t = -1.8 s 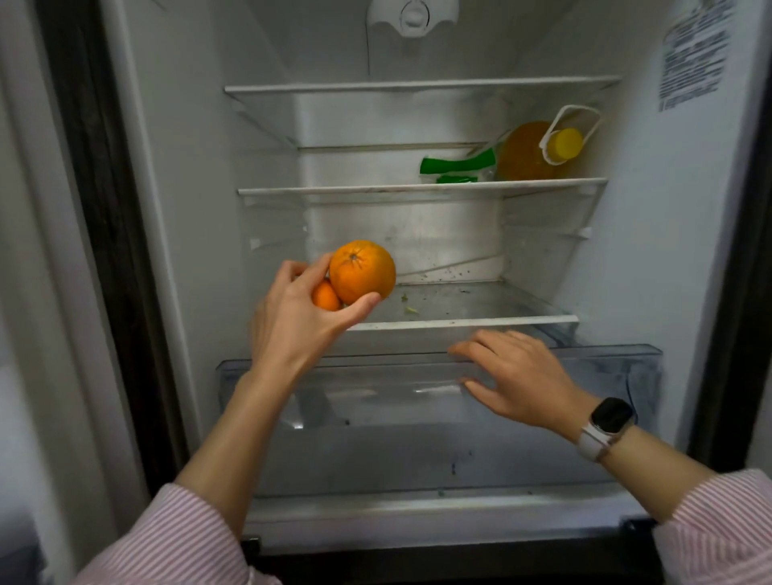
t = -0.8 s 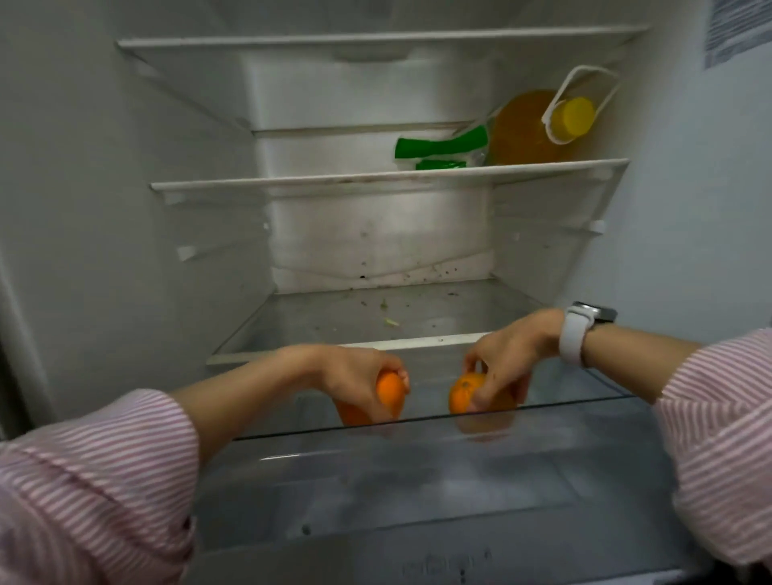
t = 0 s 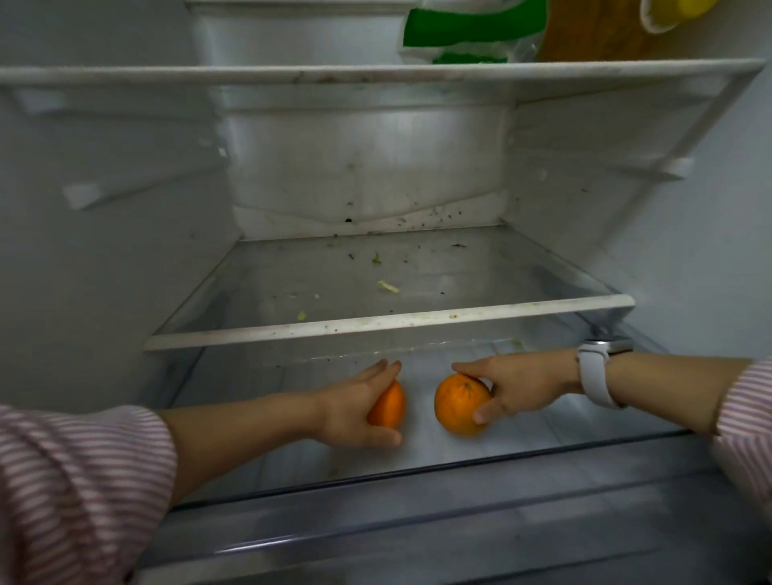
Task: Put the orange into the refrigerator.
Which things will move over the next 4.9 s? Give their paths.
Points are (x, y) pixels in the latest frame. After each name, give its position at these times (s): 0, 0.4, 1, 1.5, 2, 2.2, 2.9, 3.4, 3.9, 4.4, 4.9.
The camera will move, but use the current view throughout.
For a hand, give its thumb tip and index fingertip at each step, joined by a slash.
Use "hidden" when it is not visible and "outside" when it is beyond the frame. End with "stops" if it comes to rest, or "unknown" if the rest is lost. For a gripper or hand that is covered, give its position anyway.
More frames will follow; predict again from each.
left hand: (402, 436)/(398, 353) (412, 376)/(403, 340) outside unknown
right hand: (467, 415)/(449, 362) (447, 365)/(427, 344) outside unknown

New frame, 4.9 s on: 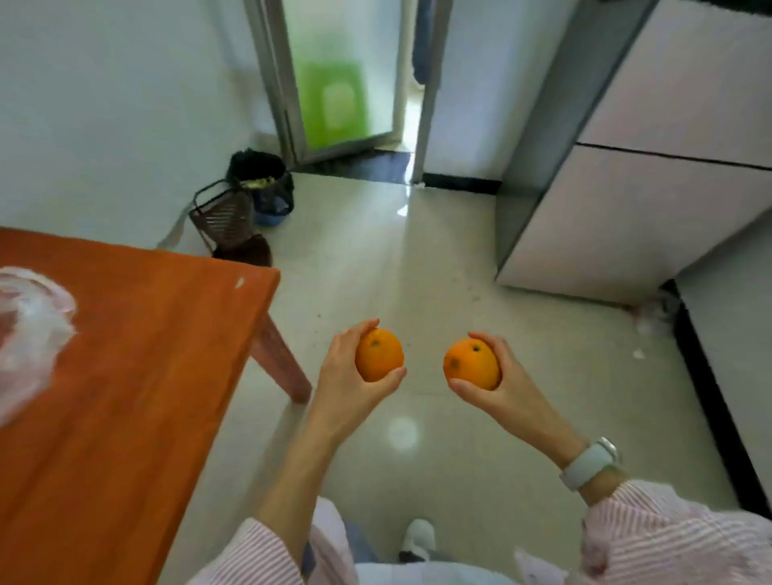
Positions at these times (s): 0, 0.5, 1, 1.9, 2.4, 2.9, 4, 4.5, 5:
orange: (379, 355) (719, 287) outside outside outside outside outside outside hidden
orange: (472, 364) outside outside outside outside outside outside outside hidden
left hand: (406, 368)/(380, 317) (734, 311)/(724, 266) outside outside outside outside outside outside (623, 239)/(598, 230)
right hand: (447, 381)/(466, 332) (763, 342)/outside outside outside outside outside outside outside (655, 183)/(625, 186)

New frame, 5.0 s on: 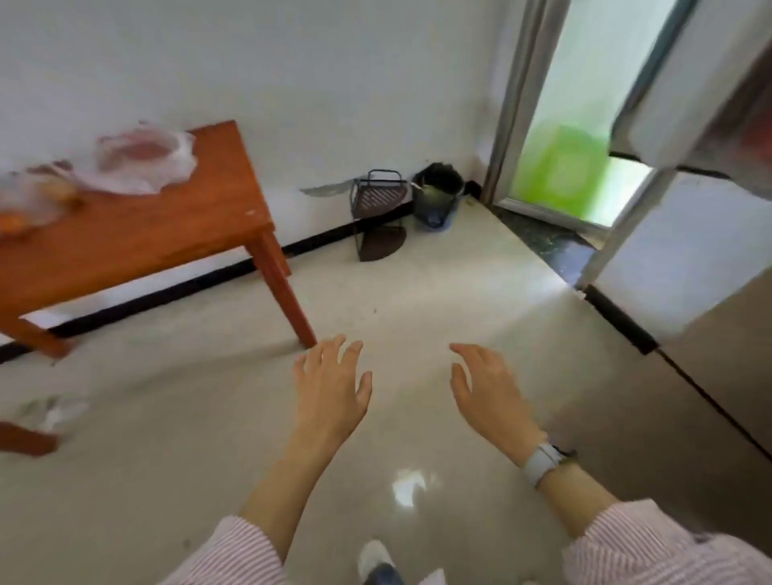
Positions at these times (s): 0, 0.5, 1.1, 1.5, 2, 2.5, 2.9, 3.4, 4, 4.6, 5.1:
orange: (10, 224) (10, 224) (10, 224) (10, 224) (4, 229) outside (1, 187) (151, 245) (404, 404) hidden hidden
orange with dark blemish: (58, 191) (58, 191) (58, 191) (51, 194) (42, 198) (26, 188) (39, 188) (170, 267) (382, 527) hidden hidden
small clear plastic bag with red label: (34, 200) (34, 200) (34, 200) outside (47, 232) (38, 234) (38, 234) (38, 234) hidden hidden hidden
left hand: (364, 379)/(355, 349) (120, 277)/(112, 266) outside outside outside outside outside (135, 246)/(153, 218) (362, 425)/(432, 390) unknown
right hand: (452, 364)/(448, 349) (204, 255)/(204, 250) (38, 167)/(31, 166) outside (25, 202)/(32, 184) (3, 193)/(11, 173) (9, 190)/(28, 168) (136, 262)/(176, 244) (353, 482)/(427, 520) unknown

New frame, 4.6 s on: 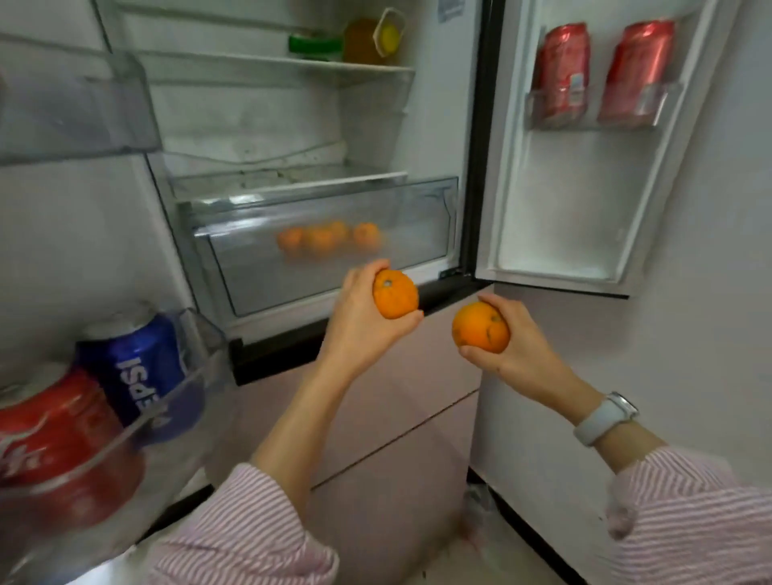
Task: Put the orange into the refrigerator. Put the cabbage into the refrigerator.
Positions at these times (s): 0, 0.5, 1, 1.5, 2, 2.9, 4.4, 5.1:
orange: (394, 294) (346, 147) (305, 219) (301, 252) (293, 255) (318, 215) (318, 215) hidden
orange with dark blemish: (480, 329) (408, 143) (351, 212) (343, 225) (341, 239) (352, 205) (352, 205) hidden
clear plastic fridge drawer: (332, 245) (332, 245) (332, 245) (332, 245) (332, 245) (360, 212) (337, 211) hidden
left hand: (422, 312)/(391, 257) (362, 161)/(345, 127) (316, 221)/(314, 206) (310, 249)/(304, 233) (311, 250)/(297, 233) (319, 166)/(310, 187) (313, 341)/(291, 326) unknown
right hand: (457, 348)/(474, 289) (395, 160)/(396, 125) (357, 217)/(337, 217) (348, 235)/(326, 226) (347, 247)/(325, 233) (357, 174)/(361, 188) (335, 314)/(315, 307) unknown

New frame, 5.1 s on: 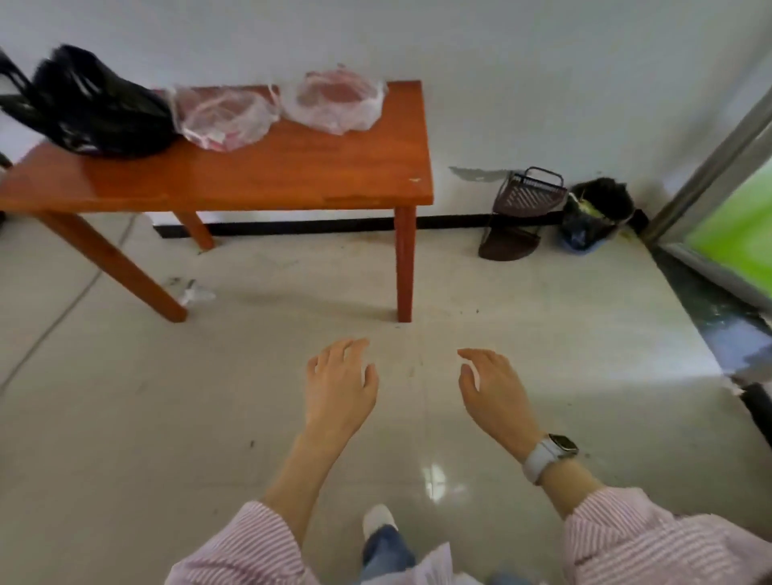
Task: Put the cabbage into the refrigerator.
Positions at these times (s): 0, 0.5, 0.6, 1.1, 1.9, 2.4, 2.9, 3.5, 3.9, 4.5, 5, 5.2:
black plastic bag: (94, 109) (94, 109) (94, 109) (94, 109) (128, 143) (101, 114) (118, 136) (106, 127) (132, 145) (131, 144) (124, 138) (121, 142)
left hand: (368, 361)/(362, 333) (181, 241)/(178, 233) (161, 206)/(158, 198) (47, 85)/(48, 79) (81, 95)/(94, 113) (56, 78)/(63, 86) (68, 131)/(61, 140) (30, 84)/(42, 89) (50, 102)/(85, 123) (85, 137)/(43, 116) (61, 130)/(58, 129) (41, 93)/(39, 94)
right hand: (466, 366)/(461, 351) (253, 228)/(256, 229) (225, 195)/(230, 199) (99, 76)/(96, 71) (114, 104)/(110, 91) (66, 76)/(57, 76) (110, 143)/(110, 147) (79, 77)/(85, 69) (109, 92)/(121, 102) (128, 146)/(133, 121) (112, 113)/(118, 115) (81, 88)/(97, 84)

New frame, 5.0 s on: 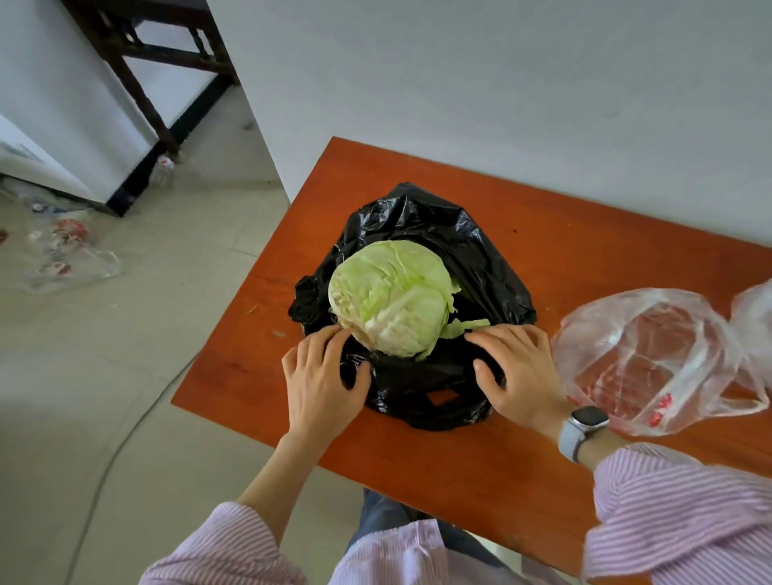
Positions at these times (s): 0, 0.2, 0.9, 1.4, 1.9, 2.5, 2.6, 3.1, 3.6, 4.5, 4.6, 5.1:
green cabbage: (391, 298) (391, 298) (386, 290) (388, 291) (387, 291) (378, 288) (371, 269) (536, 267) outside hidden hidden hidden
left hand: (364, 359)/(346, 330) (360, 297)/(337, 263) (372, 263)/(374, 235) (369, 280)/(362, 238) (369, 287)/(364, 241) (358, 287)/(348, 232) (346, 268)/(337, 209) (504, 311)/(429, 80) unknown
right hand: (476, 353)/(466, 332) (445, 306)/(458, 275) (371, 305)/(424, 265) (375, 317)/(440, 274) (377, 329)/(426, 262) (367, 334)/(421, 245) (360, 320)/(415, 224) (488, 414)/outside unknown

